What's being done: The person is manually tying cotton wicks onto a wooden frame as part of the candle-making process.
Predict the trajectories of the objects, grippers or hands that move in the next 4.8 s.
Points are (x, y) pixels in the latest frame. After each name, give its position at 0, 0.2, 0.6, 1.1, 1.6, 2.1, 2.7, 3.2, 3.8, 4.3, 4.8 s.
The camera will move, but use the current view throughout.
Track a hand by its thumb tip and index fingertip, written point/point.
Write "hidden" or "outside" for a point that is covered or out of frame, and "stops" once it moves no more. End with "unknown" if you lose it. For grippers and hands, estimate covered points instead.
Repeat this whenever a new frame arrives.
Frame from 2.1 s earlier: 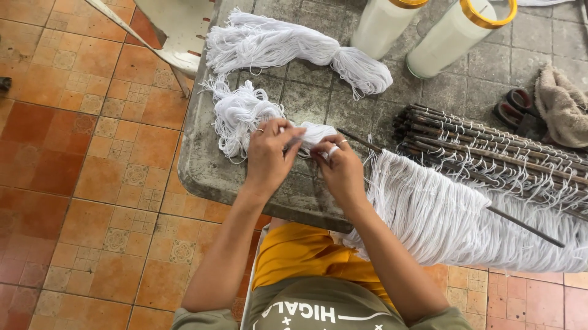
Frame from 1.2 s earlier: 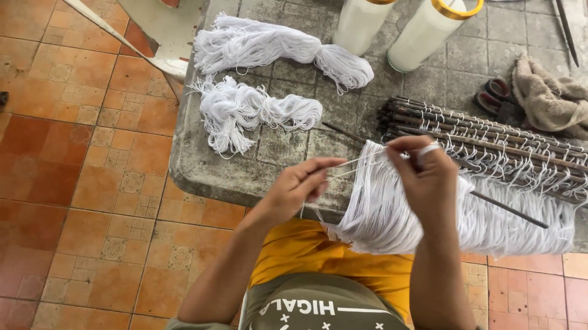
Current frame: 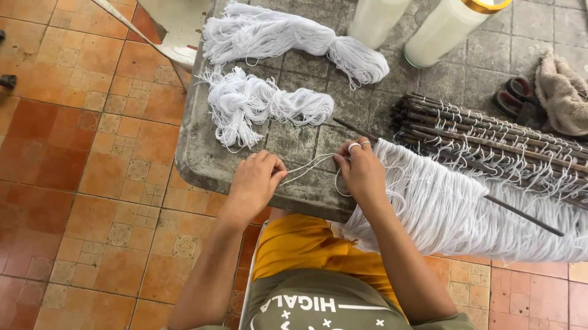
bunch of knotted white wick loops: (354, 148) (355, 148) (331, 169) (367, 163) (370, 160) (497, 146) (442, 152) (354, 153) (389, 165) (376, 178) (367, 183)
single white cotton wick: (311, 166) (309, 168) (310, 175) (346, 191) (344, 183) (355, 135) (325, 140) (336, 158) (327, 165) (324, 157) (357, 155)
left hand: (286, 175)/(280, 174) (285, 189)/(278, 179) (309, 175)/(300, 174) (343, 160)/(344, 163) (340, 156)/(344, 137) (252, 135)/(254, 125) (226, 117)/(226, 119) (334, 144)/(328, 145) (347, 166)/(348, 162) (356, 160)/(353, 156) (355, 148)/(352, 149)
right hand: (333, 157)/(342, 159) (334, 159)/(341, 157) (312, 184)/(312, 178) (334, 174)/(336, 171) (334, 170)/(339, 168) (469, 131)/(472, 139) (417, 158)/(422, 157) (320, 165)/(322, 161) (338, 181)/(342, 168) (359, 159)/(364, 155) (354, 161)/(359, 158)

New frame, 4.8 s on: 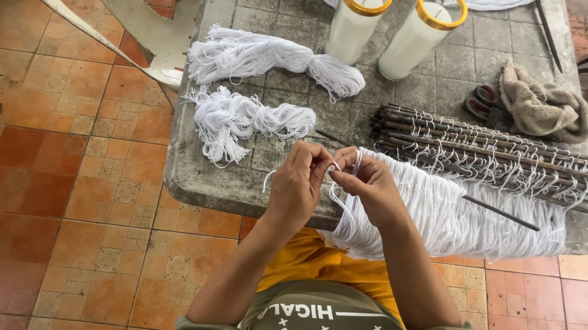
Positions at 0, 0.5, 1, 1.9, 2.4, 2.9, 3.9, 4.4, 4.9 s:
bunch of knotted white wick loops: (342, 192) (340, 193) (338, 193) (340, 187) (330, 186) (344, 181) (335, 176) (315, 187) (317, 185)
single white cotton wick: (331, 167) (332, 173) (324, 172) (319, 173) (318, 163) hidden hidden hidden hidden
left hand: (328, 160)/(325, 162) (333, 163)/(331, 165) (312, 153)/(317, 165) (318, 171)/(317, 172) (318, 155)/(323, 147) (342, 175)/(337, 174) (297, 133)/(292, 128) (287, 136)/(286, 135) (287, 130)/(287, 125)
right hand: (329, 173)/(333, 169) (340, 161)/(334, 168) (333, 167)/(331, 173) (320, 178)/(317, 168) (352, 161)/(340, 180) (377, 150)/(351, 152) (396, 165)/(389, 189) (298, 141)/(298, 129) (310, 135)/(311, 135)

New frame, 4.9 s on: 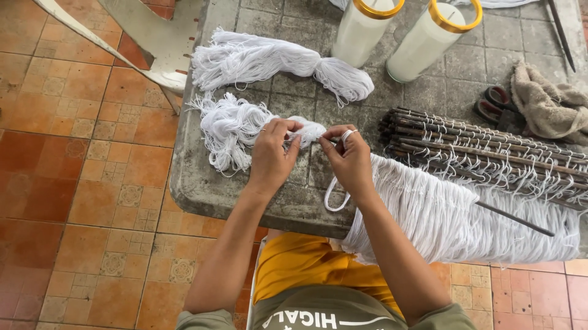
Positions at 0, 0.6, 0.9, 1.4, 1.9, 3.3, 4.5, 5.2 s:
bunch of knotted white wick loops: (331, 191) (423, 261) (389, 210) (380, 204) (375, 192) (452, 141) (325, 191) (385, 162)
single white cotton wick: hidden (373, 242) (340, 229) (314, 170) (303, 176) (357, 151) (344, 165) (337, 177)
left hand: (299, 135)/(300, 130) (289, 123)/(295, 103) (351, 177)/(367, 165) (278, 169)/(275, 167) (276, 193)/(268, 192) (280, 169)/(291, 174) (325, 175)/(331, 181) (332, 196)/(331, 191)
right hand: (322, 140)/(324, 140) (401, 264)/(404, 267) (386, 164)/(390, 157) (360, 171)/(363, 161) (287, 192)/(292, 185) (434, 136)/(433, 141) (390, 160)/(362, 172) (346, 169)/(346, 160)

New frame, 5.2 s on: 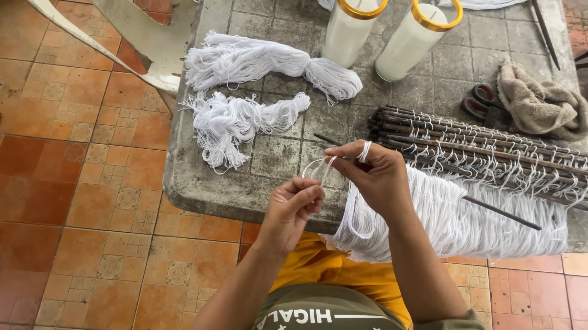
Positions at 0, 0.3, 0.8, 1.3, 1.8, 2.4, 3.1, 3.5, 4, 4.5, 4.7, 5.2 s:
bunch of knotted white wick loops: (365, 153) (371, 174) (351, 201) (342, 203) (337, 209) (337, 208) (339, 208) (340, 210) (345, 202) (346, 181) (346, 190) (340, 191)
single white cotton wick: (321, 169) (311, 180) (304, 179) (340, 163) (338, 167) (334, 175) (329, 172) (323, 172) (323, 175) (334, 181) hidden hidden
left hand: (317, 189)/(317, 184) (323, 178)/(322, 172) (333, 188)/(326, 176) (337, 163)/(335, 169) (333, 165)/(330, 169) (339, 178)/(328, 167) (314, 168)/(307, 170) (311, 170)/(302, 169) (320, 176)/(318, 163) (344, 184)/(323, 173) (340, 190)/(340, 195) (339, 184)/(341, 193)
right hand: (328, 160)/(328, 151) (330, 189)/(332, 182) (346, 162)/(347, 162) (346, 166)/(345, 166) (346, 163)/(340, 171) (339, 164)/(335, 177) (343, 169)/(338, 176) (337, 172)/(336, 172) (324, 183)/(323, 178) (374, 153)/(339, 138) (380, 149)/(351, 135) (381, 149)/(353, 134)

